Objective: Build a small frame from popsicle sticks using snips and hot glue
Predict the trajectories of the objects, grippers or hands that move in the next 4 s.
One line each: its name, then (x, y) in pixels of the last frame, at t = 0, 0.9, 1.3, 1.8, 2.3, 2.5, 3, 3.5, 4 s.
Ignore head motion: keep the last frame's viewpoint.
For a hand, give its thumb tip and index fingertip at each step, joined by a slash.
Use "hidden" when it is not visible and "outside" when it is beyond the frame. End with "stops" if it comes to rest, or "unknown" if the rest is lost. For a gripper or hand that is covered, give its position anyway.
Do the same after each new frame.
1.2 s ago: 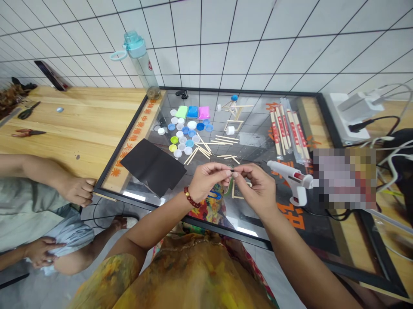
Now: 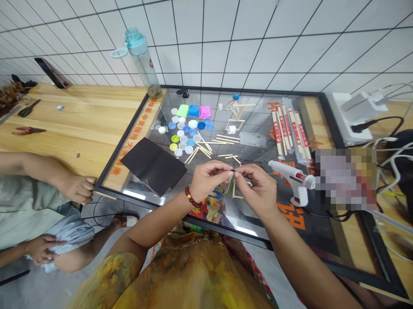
small black piece: (234, 172) (236, 175) (235, 176) (237, 178) (223, 161) (202, 145) (206, 147) (201, 148) (199, 146)
short wooden stick: hidden hidden hidden hidden hidden hidden (223, 155) (232, 137) (241, 117)
left hand: (235, 175)/(231, 170) (235, 178)/(237, 173) (237, 178)/(237, 175) (239, 181)/(241, 177) (221, 163)/(220, 160) (201, 147)/(199, 144) (205, 146)/(204, 146) (202, 147)/(200, 147) (201, 146)/(199, 147)
right hand: (236, 175)/(234, 174) (236, 176)/(236, 174) (235, 176)/(235, 175) (237, 178)/(235, 179) (236, 178)/(233, 176) (238, 177)/(237, 175) (230, 154)/(226, 155) (231, 135)/(235, 129) (242, 108)/(251, 112)

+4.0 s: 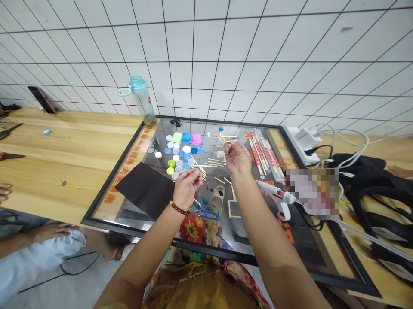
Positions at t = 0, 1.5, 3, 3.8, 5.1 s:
small black piece: (198, 171) (174, 162) (171, 163) stops
short wooden stick: (229, 146) (202, 171) hidden hidden hidden
left hand: (200, 171)/(197, 171) (173, 162)/(173, 162) (170, 162)/(170, 161) (168, 162)/(166, 161) (166, 162)/(166, 162)
right hand: (229, 139)/(236, 142) (204, 175)/(204, 175) (213, 176)/(212, 177) (197, 182)/(197, 186) (212, 188)/(213, 191)

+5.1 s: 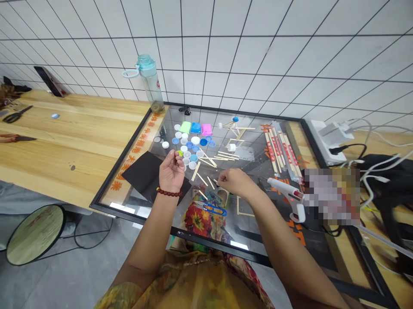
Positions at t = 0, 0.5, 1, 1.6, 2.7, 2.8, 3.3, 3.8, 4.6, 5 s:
small black piece: (176, 153) (176, 153) (175, 152) (176, 153) (211, 166) (214, 168) (215, 169) (216, 169) (222, 174) (224, 177)
thin wooden stick: (203, 180) (199, 178) (243, 137) (244, 134) (224, 163) (227, 162) (228, 167) (231, 171) stops
left hand: (173, 153)/(173, 152) (173, 153)/(173, 152) (174, 153)/(174, 152) (174, 153)/(174, 152) (213, 170)/(211, 165) (215, 172)/(213, 167) (216, 173)/(212, 169) (216, 170)/(214, 169) (223, 174)/(222, 174) (227, 182)/(223, 175)
right hand: (220, 182)/(221, 186) (201, 180)/(203, 181) (246, 132)/(247, 134) (246, 131)/(246, 132) (226, 164)/(225, 164) (228, 163)/(227, 163) (230, 167)/(229, 167) (233, 171)/(234, 169) (233, 174)/(236, 171) (231, 174)/(235, 171)

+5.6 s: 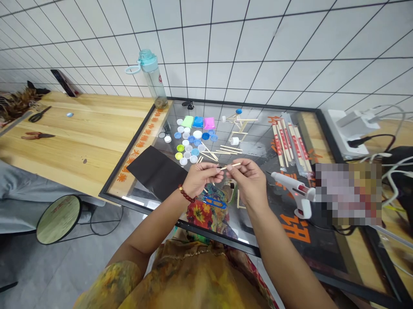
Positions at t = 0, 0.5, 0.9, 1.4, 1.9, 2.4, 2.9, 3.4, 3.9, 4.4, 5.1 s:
thin wooden stick: (231, 167) (228, 169) (229, 172) (230, 172) (229, 175) (230, 175) (230, 175) (230, 174) (230, 174) (230, 173) (226, 172)
right hand: (229, 167)/(234, 161) (226, 175)/(222, 171) (226, 174)/(223, 174) (226, 175)/(224, 174) (226, 176)/(224, 176) (226, 176)/(224, 174) (225, 175)/(225, 175) (226, 175)/(224, 173) (226, 176)/(224, 175) (226, 174)/(223, 173) (224, 174)/(221, 169)

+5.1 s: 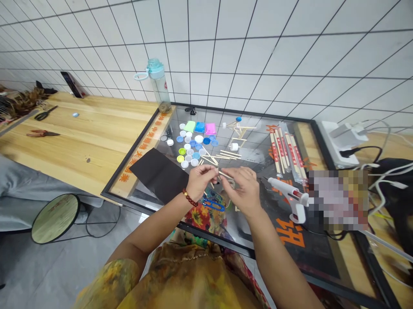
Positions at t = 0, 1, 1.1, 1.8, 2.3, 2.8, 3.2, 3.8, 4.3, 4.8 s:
small black piece: (218, 170) (221, 171) (221, 170) (213, 167) (216, 168) (222, 176) (187, 189) (228, 194) (233, 173) (233, 175)
blue snips: (213, 204) (213, 204) (213, 204) (213, 204) (213, 204) (213, 204) (207, 204) (249, 205) (247, 183) (243, 186)
left hand: (220, 170)/(217, 172) (222, 172)/(221, 168) (222, 172)/(221, 169) (214, 166)/(213, 164) (219, 168)/(219, 166) (223, 177)/(222, 176) (186, 189)/(189, 191) (232, 197)/(228, 191) (237, 173)/(232, 173) (238, 177)/(231, 174)
right hand: (223, 178)/(221, 173) (224, 174)/(221, 174) (224, 174)/(221, 173) (221, 178)/(220, 179) (220, 178)/(218, 176) (224, 179)/(221, 183) (216, 211)/(216, 212) (252, 217)/(251, 202) (246, 189)/(246, 181) (244, 194)/(241, 185)

